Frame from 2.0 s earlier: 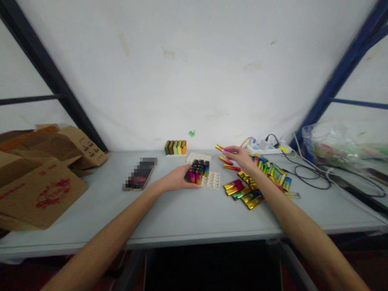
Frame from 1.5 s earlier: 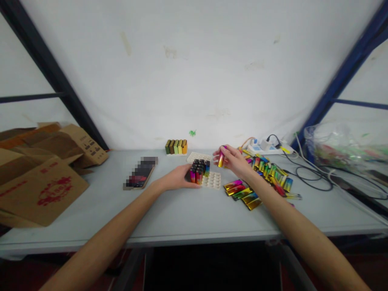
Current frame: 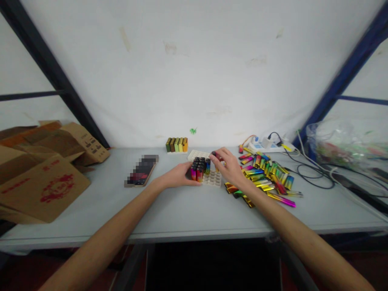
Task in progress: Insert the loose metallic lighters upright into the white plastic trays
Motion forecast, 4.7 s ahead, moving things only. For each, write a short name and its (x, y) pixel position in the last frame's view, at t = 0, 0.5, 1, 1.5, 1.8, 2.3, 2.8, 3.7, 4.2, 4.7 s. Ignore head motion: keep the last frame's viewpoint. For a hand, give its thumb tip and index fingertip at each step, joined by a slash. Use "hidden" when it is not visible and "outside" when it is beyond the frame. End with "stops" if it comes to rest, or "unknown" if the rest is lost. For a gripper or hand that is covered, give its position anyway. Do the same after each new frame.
pink and gold metallic lighter: (217, 156) (209, 168) stops
red and gold metallic lighter: hidden hidden hidden hidden hidden hidden (236, 157) (230, 149) (220, 160) (219, 161)
right hand: (212, 157)/(214, 161) (207, 166)/(206, 163) (208, 167)/(206, 162) (208, 167)/(207, 163) (211, 160)/(209, 157) unknown

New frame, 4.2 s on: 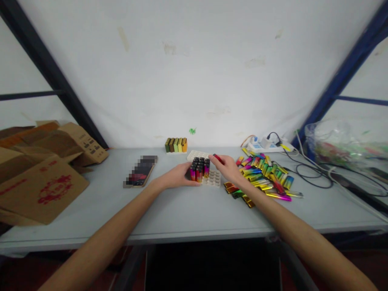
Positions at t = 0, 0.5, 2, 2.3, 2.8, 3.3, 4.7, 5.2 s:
red and gold metallic lighter: (219, 160) (218, 161) (207, 171) stops
right hand: (209, 157)/(219, 167) (209, 158)/(217, 167) (210, 171)/(207, 166) (210, 172)/(207, 169) (230, 155)/(228, 154) (221, 159)/(221, 159) (209, 157)/(218, 169) (218, 151)/(222, 165)

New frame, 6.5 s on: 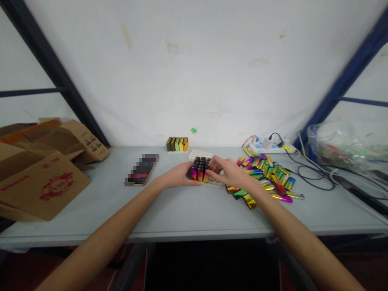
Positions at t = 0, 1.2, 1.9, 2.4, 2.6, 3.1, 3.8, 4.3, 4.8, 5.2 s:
red and gold metallic lighter: hidden (224, 153) (223, 155) (225, 159) (225, 159) (220, 157) (217, 165) stops
right hand: (208, 173)/(210, 170) (220, 155)/(219, 153) (217, 154)/(220, 158) (215, 155)/(226, 165) (216, 156)/(224, 166) (213, 157)/(216, 158) (216, 162)/(215, 163) (216, 164)/(211, 161) (214, 164)/(214, 158) (204, 178)/(205, 171)

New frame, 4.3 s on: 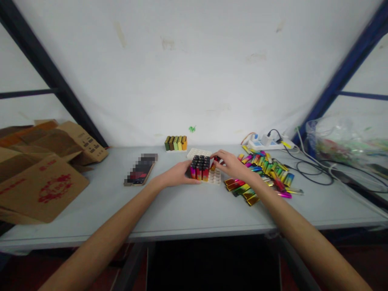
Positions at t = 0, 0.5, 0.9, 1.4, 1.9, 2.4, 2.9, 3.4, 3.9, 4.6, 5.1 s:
red and gold metallic lighter: hidden hidden hidden hidden hidden hidden hidden (239, 160) (236, 150) (224, 150) (229, 152)
right hand: (215, 162)/(210, 159) (212, 163)/(212, 156) (203, 177)/(204, 169) (207, 168)/(205, 162) (210, 173)/(202, 169) (209, 172)/(202, 169) (206, 173)/(200, 164) (235, 154)/(235, 151) (231, 158)/(229, 149) (221, 147)/(216, 148) (224, 143)/(226, 154)

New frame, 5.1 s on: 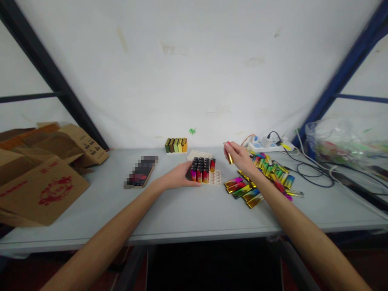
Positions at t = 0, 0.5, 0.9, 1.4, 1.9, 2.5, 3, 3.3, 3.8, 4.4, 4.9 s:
red and gold metallic lighter: (229, 154) (223, 157) (222, 160) (220, 154) (213, 167) (209, 164) stops
magenta and gold metallic lighter: hidden (244, 159) (244, 159) (244, 159) (244, 159) (244, 158) (228, 156) (220, 156) (222, 152) (225, 157) (217, 156)
left hand: (201, 186)/(201, 164) (201, 185)/(202, 164) (201, 185)/(201, 165) (201, 185)/(201, 164) (201, 185)/(201, 166) (201, 184)/(200, 165) (199, 181)/(197, 162) (197, 179)/(195, 162) stops
right hand: (223, 145)/(226, 156) (213, 155)/(222, 165) (213, 158)/(221, 166) (214, 154)/(215, 158) (212, 165)/(211, 161) (240, 158)/(241, 156) (229, 159)/(226, 150) (222, 157)/(219, 155) (218, 152)/(219, 156) (222, 148)/(224, 160) (211, 156)/(215, 162)

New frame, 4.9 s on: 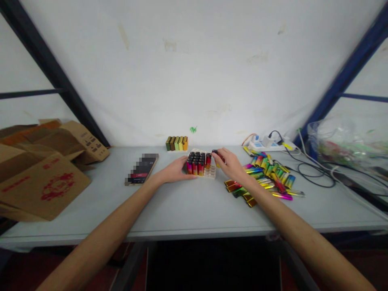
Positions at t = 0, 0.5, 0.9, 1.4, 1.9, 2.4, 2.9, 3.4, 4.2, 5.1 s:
magenta and gold metallic lighter: (218, 154) (209, 164) stops
gold metallic lighter: hidden hidden hidden hidden hidden (237, 158) (222, 160) (216, 160) (218, 161) (212, 165)
blue and gold metallic lighter: hidden (248, 151) (248, 151) (248, 151) (247, 150) (231, 156) hidden hidden (238, 158) (238, 158)
right hand: (212, 155)/(215, 161) (208, 164)/(210, 161) (209, 163)/(210, 161) (207, 164)/(212, 164) (244, 154)/(246, 151) (235, 158)/(235, 156) (222, 159)/(223, 158) (215, 155)/(214, 156) (215, 151)/(220, 165) (210, 157)/(212, 161)

